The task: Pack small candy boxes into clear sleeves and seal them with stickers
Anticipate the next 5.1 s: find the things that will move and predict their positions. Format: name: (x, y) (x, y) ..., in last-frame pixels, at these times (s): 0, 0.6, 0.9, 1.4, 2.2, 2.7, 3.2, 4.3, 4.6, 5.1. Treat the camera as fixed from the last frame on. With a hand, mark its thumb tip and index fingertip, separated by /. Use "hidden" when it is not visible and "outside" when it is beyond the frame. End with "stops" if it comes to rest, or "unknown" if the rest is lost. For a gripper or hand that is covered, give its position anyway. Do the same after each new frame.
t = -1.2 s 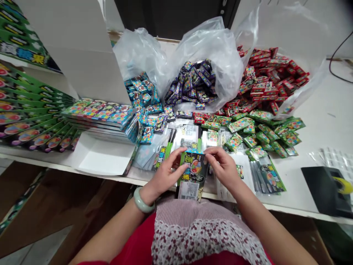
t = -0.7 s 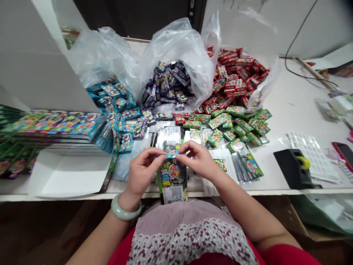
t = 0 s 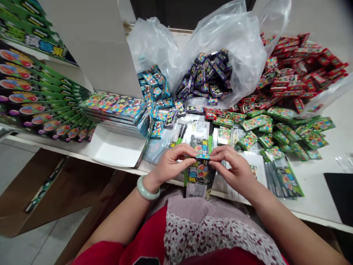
clear sleeve with printed card, filled with candy: (199, 176) (199, 172) (200, 172) (204, 173) (200, 174) (122, 115) (110, 103) (109, 97) stops
clear sleeve with black and green card: (200, 135) (200, 135) (200, 135) (200, 135) (200, 135) (200, 135) (200, 135) (198, 153) (206, 155) (208, 138)
left hand: (195, 162)/(197, 158) (195, 152)/(196, 152) (197, 152)/(199, 152) (203, 155)/(202, 153) (202, 155)/(199, 150) (97, 126)/(77, 106) (132, 126)/(129, 107) (197, 173)/(200, 149) (198, 162)/(194, 139) (197, 139)/(203, 129)
right hand: (212, 162)/(211, 163) (247, 153)/(242, 153) (243, 154)/(240, 153) (244, 150)/(245, 155) (201, 150)/(206, 151) (202, 141)/(202, 142) (203, 138)/(201, 135) (198, 139)/(199, 129) (206, 132)/(209, 126) (220, 136)/(216, 138)

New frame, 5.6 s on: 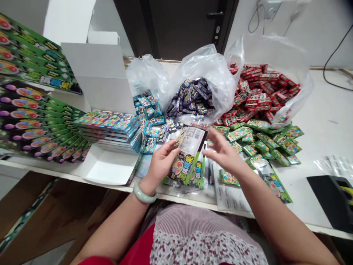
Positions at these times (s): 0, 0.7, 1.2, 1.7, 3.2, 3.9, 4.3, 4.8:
clear sleeve with black and green card: (190, 146) (194, 161) (197, 184) (196, 188) (194, 186) (198, 185) (196, 187) (189, 187)
left hand: (180, 149)/(180, 141) (186, 164)/(187, 157) (188, 163)/(186, 147) (191, 162)/(192, 158) (188, 169)/(190, 168) (189, 165)/(189, 165) (192, 167)/(193, 166) (192, 166)/(193, 166)
right hand: (201, 148)/(202, 131) (196, 171)/(196, 164) (212, 171)/(219, 155) (213, 165)/(214, 163) (204, 172)/(202, 172) (224, 160)/(222, 162) (222, 156)/(224, 158) (193, 163)/(198, 165)

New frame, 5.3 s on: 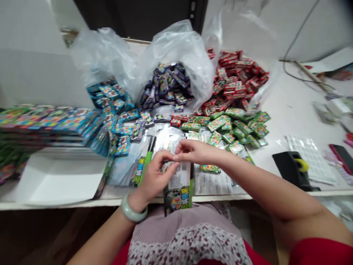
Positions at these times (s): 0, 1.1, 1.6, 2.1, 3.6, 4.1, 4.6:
clear sleeve with black and green card: (179, 185) (162, 153) (169, 154) (165, 152) hidden (157, 151) (162, 152)
left hand: (177, 164)/(175, 160) (148, 154)/(138, 141) (164, 163)/(173, 143) (168, 165)/(167, 137) unknown
right hand: (174, 160)/(179, 158) (218, 134)/(218, 128) (222, 146)/(219, 135) (217, 146)/(214, 130) (230, 74)/(235, 76) (223, 107)/(221, 99) (215, 102)/(217, 100)

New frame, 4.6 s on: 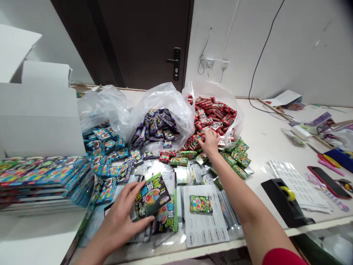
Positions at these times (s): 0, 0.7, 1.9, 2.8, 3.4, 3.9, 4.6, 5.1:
clear sleeve with black and green card: (149, 197) (147, 200) (153, 206) (150, 201) (142, 201) (147, 203) (135, 202) (138, 202)
small red candy box: (202, 137) (197, 164) (178, 197) hidden hidden hidden hidden hidden
small purple candy box: hidden hidden hidden hidden hidden hidden (166, 137) (164, 164)
left hand: (147, 211)/(144, 183) (147, 216)/(143, 186) (153, 227)/(152, 189) (151, 222)/(145, 186) (142, 220)/(136, 187) (147, 222)/(143, 190) (134, 220)/(128, 189) (139, 218)/(131, 187)
right hand: (199, 139)/(200, 137) (201, 155)/(199, 156) (188, 201)/(169, 190) (171, 202)/(162, 184) (159, 182)/(157, 171) (158, 189)/(156, 178) (165, 143)/(165, 139) (168, 160)/(167, 159)

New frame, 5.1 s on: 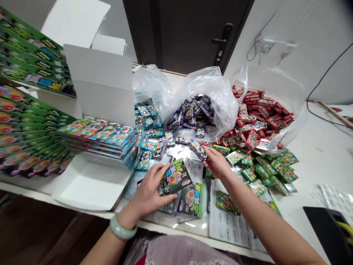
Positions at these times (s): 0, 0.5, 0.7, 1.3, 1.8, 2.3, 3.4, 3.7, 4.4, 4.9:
clear sleeve with black and green card: (173, 178) (163, 178) (167, 178) (184, 187) (169, 183) (157, 184) (162, 182) (163, 182) (159, 180) (163, 183)
small purple candy box: (198, 150) (190, 171) (188, 170) (199, 177) hidden hidden hidden hidden hidden hidden
small blue candy box: hidden hidden hidden hidden hidden hidden (191, 163) (192, 166) (189, 169) (200, 167)
left hand: (172, 191)/(169, 163) (166, 193)/(160, 166) (168, 194)/(163, 166) (179, 206)/(180, 171) (172, 204)/(166, 168) (156, 206)/(149, 170) (164, 198)/(159, 168) (165, 197)/(161, 169) (163, 195)/(157, 166) (165, 199)/(163, 168)
right hand: (205, 148)/(200, 147) (195, 177)/(192, 158) (196, 183)/(185, 161) (201, 198)/(189, 171) (189, 156)/(184, 152) (154, 132)/(147, 116) (189, 174)/(188, 150) (190, 163)/(193, 158) (202, 176)/(202, 171) (196, 174)/(191, 153)

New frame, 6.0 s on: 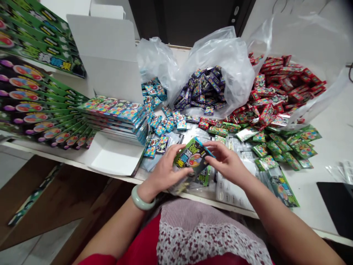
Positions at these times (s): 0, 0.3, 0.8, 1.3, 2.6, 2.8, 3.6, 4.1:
clear sleeve with black and green card: (189, 161) (196, 185) (195, 180) (197, 185) (192, 189) (191, 188) (197, 184) (195, 183)
left hand: (191, 169)/(187, 147) (192, 173)/(191, 154) (187, 173)/(186, 151) (186, 155)/(184, 150) (186, 169)/(187, 166) (185, 168)/(186, 155) (185, 160)/(188, 160) (185, 160)/(188, 159)
right hand: (206, 159)/(202, 148) (209, 166)/(204, 158) (209, 168)/(212, 157) (207, 160)/(208, 155) (207, 171)/(203, 168) (207, 169)/(204, 168) (224, 157)/(225, 155) (228, 157)/(227, 159)

